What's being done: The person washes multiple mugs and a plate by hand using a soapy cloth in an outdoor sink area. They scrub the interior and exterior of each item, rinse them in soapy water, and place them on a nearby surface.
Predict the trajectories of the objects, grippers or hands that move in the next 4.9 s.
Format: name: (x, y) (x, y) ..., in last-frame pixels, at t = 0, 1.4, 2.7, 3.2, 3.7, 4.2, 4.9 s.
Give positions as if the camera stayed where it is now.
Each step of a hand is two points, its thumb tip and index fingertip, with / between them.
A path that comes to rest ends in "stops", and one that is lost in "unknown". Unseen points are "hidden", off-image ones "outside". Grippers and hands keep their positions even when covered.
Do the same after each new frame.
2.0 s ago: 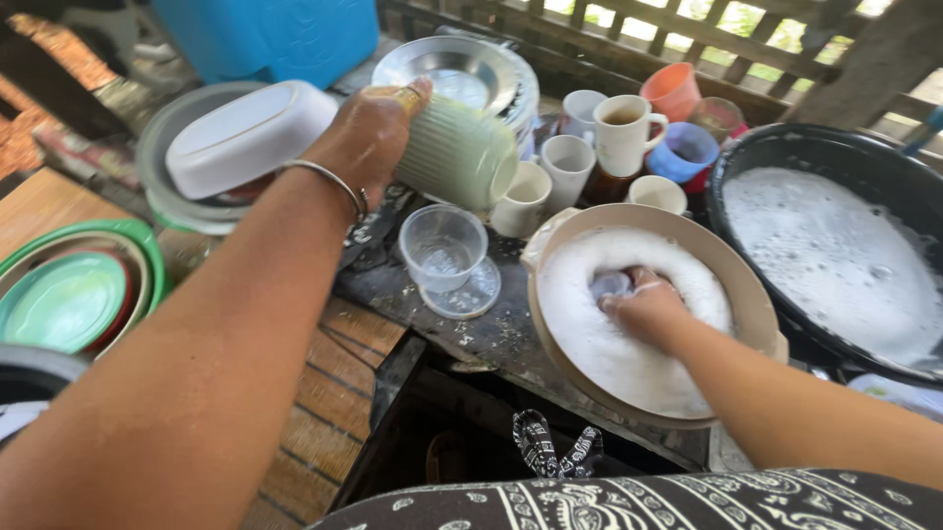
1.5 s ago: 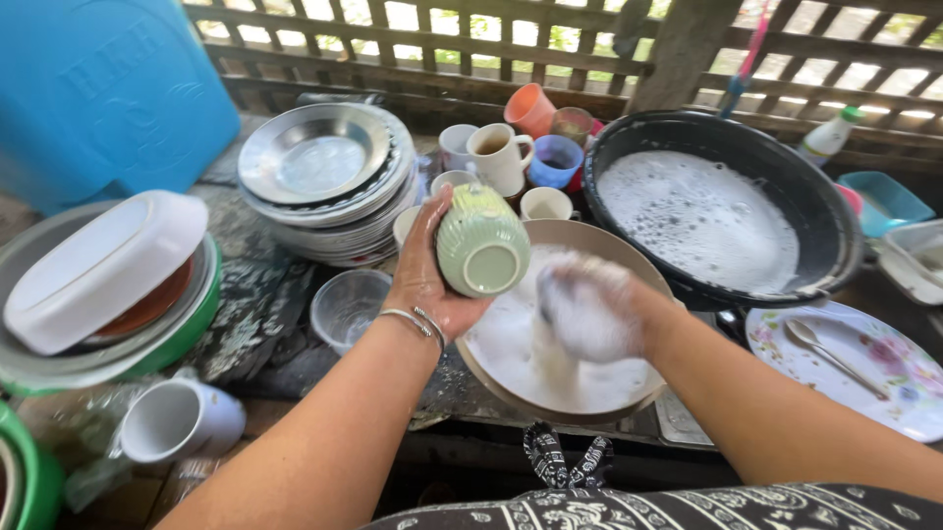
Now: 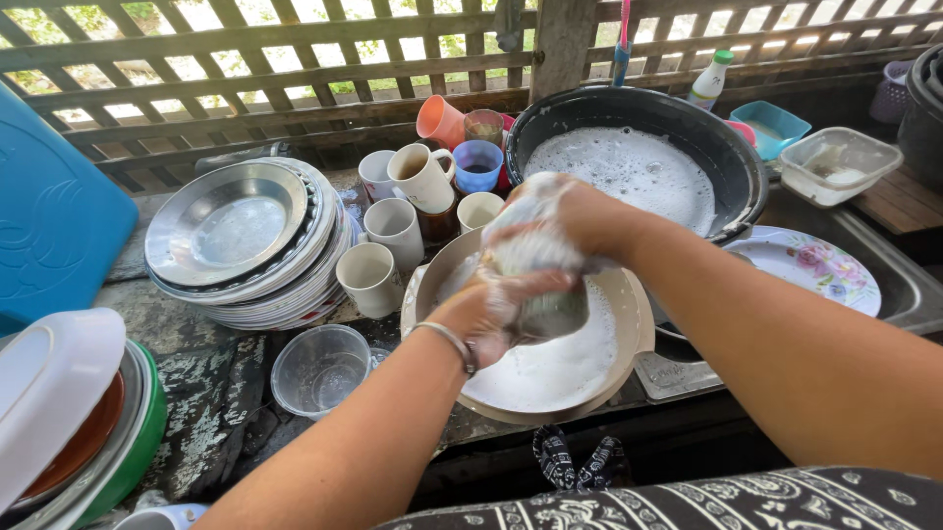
pale green ribbed mug: (539, 287) (482, 236) (451, 269) (451, 270) (456, 269) (474, 274) (479, 257)
soapy purple and white cloth: (528, 224) (518, 242) (538, 335) (540, 330) (543, 303) (547, 267) (510, 240)
left hand: (553, 267)/(550, 240) (450, 197)/(486, 197) (404, 239)/(472, 253) (405, 238)/(473, 254) (407, 237)/(475, 254) (426, 233)/(470, 250) (476, 202)/(503, 225)
right hand: (503, 243)/(500, 227) (483, 246)/(496, 212) (544, 350)/(529, 337) (539, 360)/(533, 331) (543, 358)/(538, 328) (548, 265)/(545, 248) (500, 319)/(480, 292)

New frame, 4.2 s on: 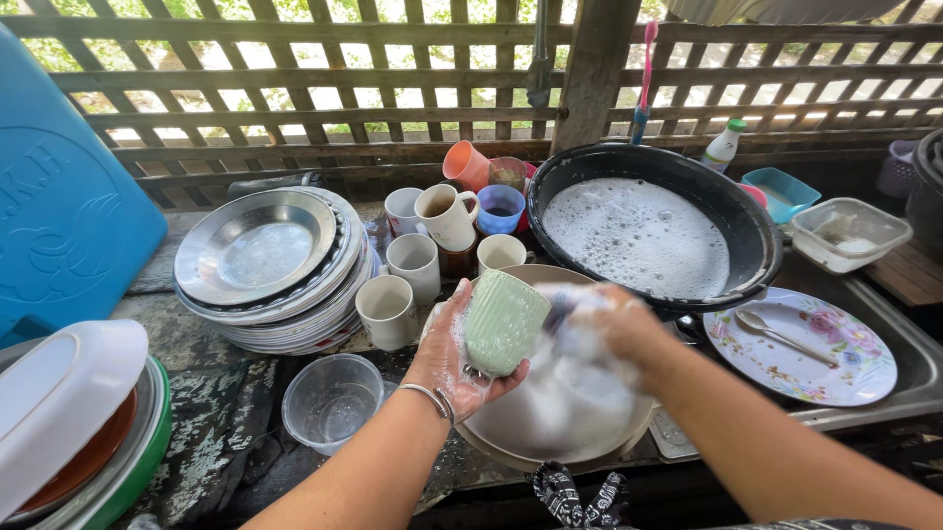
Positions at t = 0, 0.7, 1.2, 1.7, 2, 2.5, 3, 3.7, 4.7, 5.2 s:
pale green ribbed mug: (502, 321) (508, 305) (515, 301) (551, 294) (532, 317) (547, 315) (539, 302) (552, 303) (548, 298) (514, 272)
soapy purple and white cloth: (572, 318) (541, 292) hidden hidden hidden hidden hidden hidden (568, 339) (601, 317)
left hand: (460, 278)/(499, 297) (510, 253)/(534, 276) (497, 259)/(531, 282) (510, 255)/(546, 289) (522, 271)/(552, 302) (538, 272)/(557, 296) (518, 259)/(548, 274) (532, 269)/(560, 280) (518, 266)/(563, 275) (557, 290)/(529, 262)
right hand: (573, 317)/(570, 299) (528, 369)/(509, 341) (502, 357)/(499, 336) (499, 315)/(499, 305) (538, 387)/(538, 371) (542, 382)/(552, 376) (539, 359)/(530, 317) (519, 354)/(519, 325) (519, 356)/(515, 351) (579, 322)/(586, 305)

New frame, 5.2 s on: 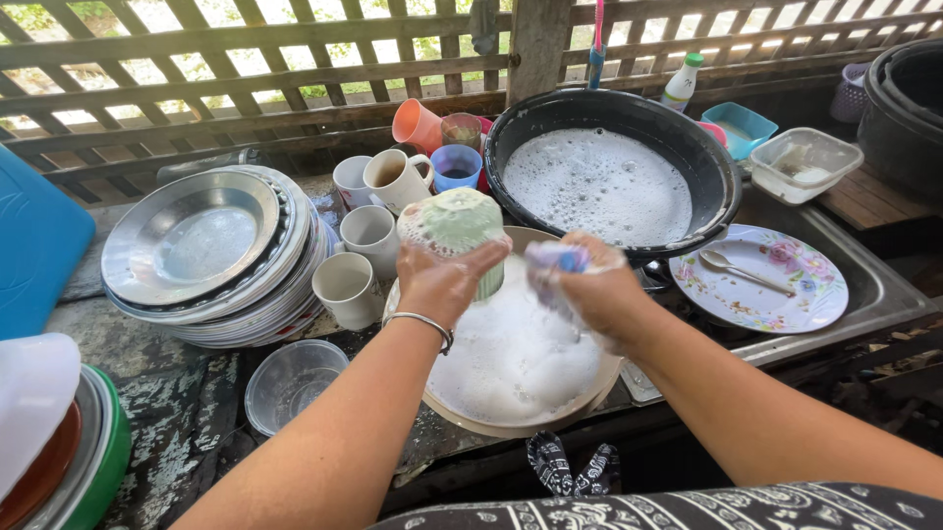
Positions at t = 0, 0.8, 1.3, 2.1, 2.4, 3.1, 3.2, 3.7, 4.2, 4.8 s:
pale green ribbed mug: (463, 233) (497, 252) (503, 243) (601, 143) (600, 183) (611, 212) (637, 208) (604, 175) (620, 172) (609, 129)
soapy purple and white cloth: (557, 269) (510, 211) (572, 262) (701, 218) (714, 190) (718, 190) (717, 189) (720, 189) (717, 188) (724, 181)
left hand: (509, 246)/(479, 220) (499, 210)/(505, 216) (454, 199)/(494, 200) (571, 109)/(587, 118) (607, 144)/(576, 164) (630, 191)/(601, 202) (649, 183)/(634, 197) (604, 163)/(583, 161) (653, 221)/(628, 201) (618, 185)/(593, 160)
right hand: (535, 277)/(541, 259) (532, 209)/(520, 196) (573, 227)/(546, 230) (715, 195)/(690, 201) (728, 172)/(716, 170) (728, 171)/(712, 179) (728, 171)/(713, 178) (731, 171)/(716, 178) (727, 171)/(716, 178) (736, 165)/(719, 172)

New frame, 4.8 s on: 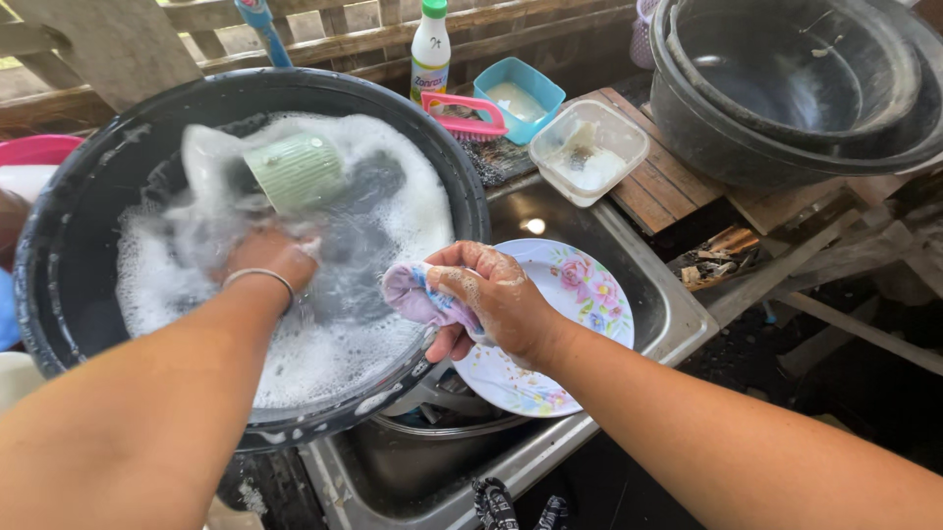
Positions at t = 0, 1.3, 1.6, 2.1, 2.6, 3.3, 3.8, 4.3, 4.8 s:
pale green ribbed mug: (298, 172) (323, 188) (332, 169) (319, 179) (296, 240) (262, 217) outside outside outside
soapy purple and white cloth: (429, 296) (430, 294) (429, 296) (430, 294) (432, 295) (417, 307) outside outside outside
left hand: (332, 262)/(295, 220) (361, 265)/(333, 214) (366, 221)/(346, 188) (280, 162)/(309, 182) (318, 286)/(308, 253) (178, 208)/(233, 204) outside outside outside
right hand: (436, 274)/(427, 272) (432, 274)/(425, 274) (433, 276)/(425, 273) (434, 274)/(427, 271) (434, 270)/(433, 274) (413, 281)/(415, 282) outside/(49, 512) outside outside

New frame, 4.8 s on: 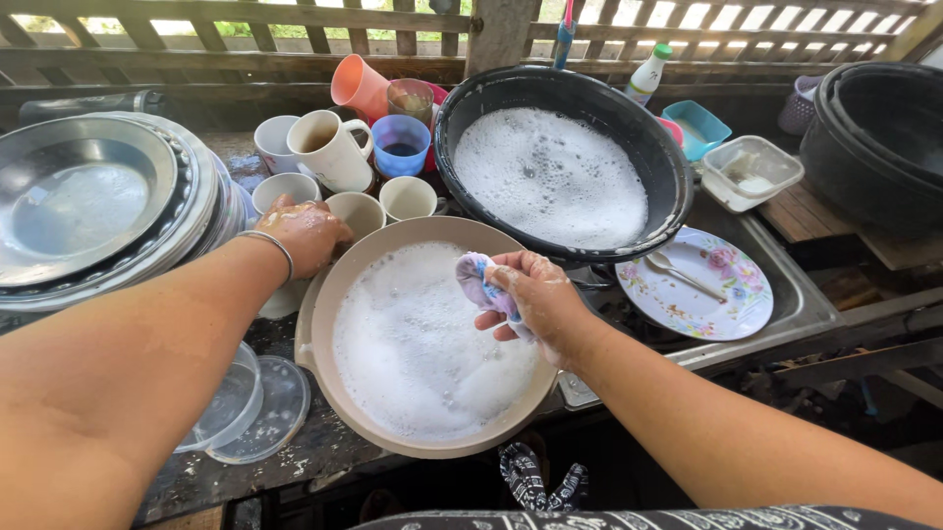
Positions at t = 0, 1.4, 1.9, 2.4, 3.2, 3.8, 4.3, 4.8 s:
pale green ribbed mug: (354, 215) (320, 235) stops
soapy purple and white cloth: (488, 286) (208, 404) (215, 389) (337, 311) (443, 342) (378, 300) (341, 279) (358, 305)
white mug with printed logo: hidden outside outside outside (262, 367) (382, 342) (366, 330) (332, 251)
left hand: (325, 257)/(351, 248) outside outside outside (109, 353)/(290, 295) (293, 260)/(349, 255) (294, 238)/(358, 230) (281, 230)/(351, 232)
right hand: (491, 268)/(488, 268) (197, 383)/(197, 372) (198, 367)/(201, 360) (327, 311)/(335, 292) (451, 360)/(446, 334) (370, 246)/(366, 224) (341, 297)/(369, 266) (350, 290)/(375, 254)

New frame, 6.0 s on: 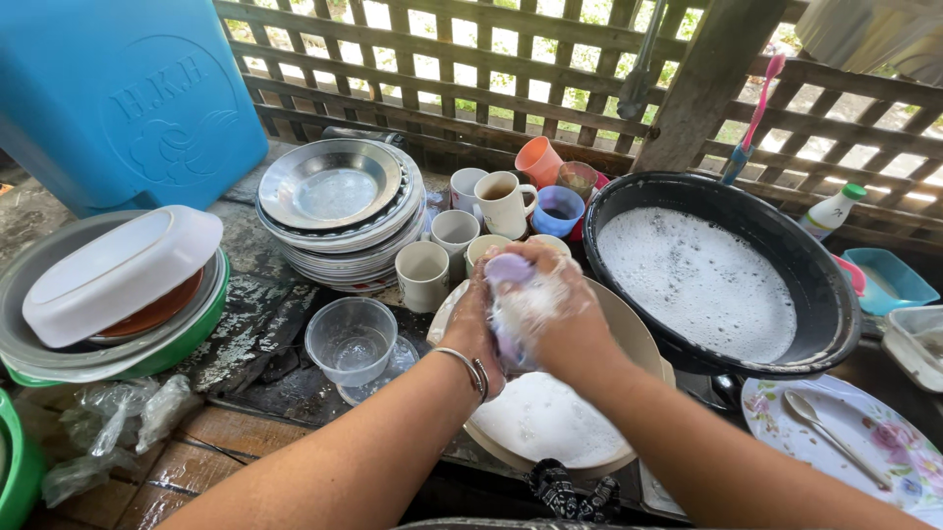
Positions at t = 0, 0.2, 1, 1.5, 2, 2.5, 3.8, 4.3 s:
soapy purple and white cloth: (516, 299) (578, 262) (518, 279) (526, 268) (510, 282) (568, 263) (529, 320) hidden
white mug with printed logo: (510, 336) (541, 303) (556, 360) (556, 353) (493, 305) (529, 282) (507, 284) (532, 286)
left hand: (482, 247)/(528, 264) (507, 250)/(551, 261) (591, 331)/(581, 297) (582, 319)/(575, 298) (481, 228)/(520, 240) (495, 224)/(545, 244) (496, 233)/(492, 249) (513, 230)/(517, 242)
right hand: (512, 282)/(523, 248) (534, 260)/(542, 233) (518, 283)/(513, 250) (527, 273)/(521, 242) (513, 291)/(532, 244) (558, 224)/(536, 226) (527, 332)/(516, 310) (515, 334)/(512, 317)

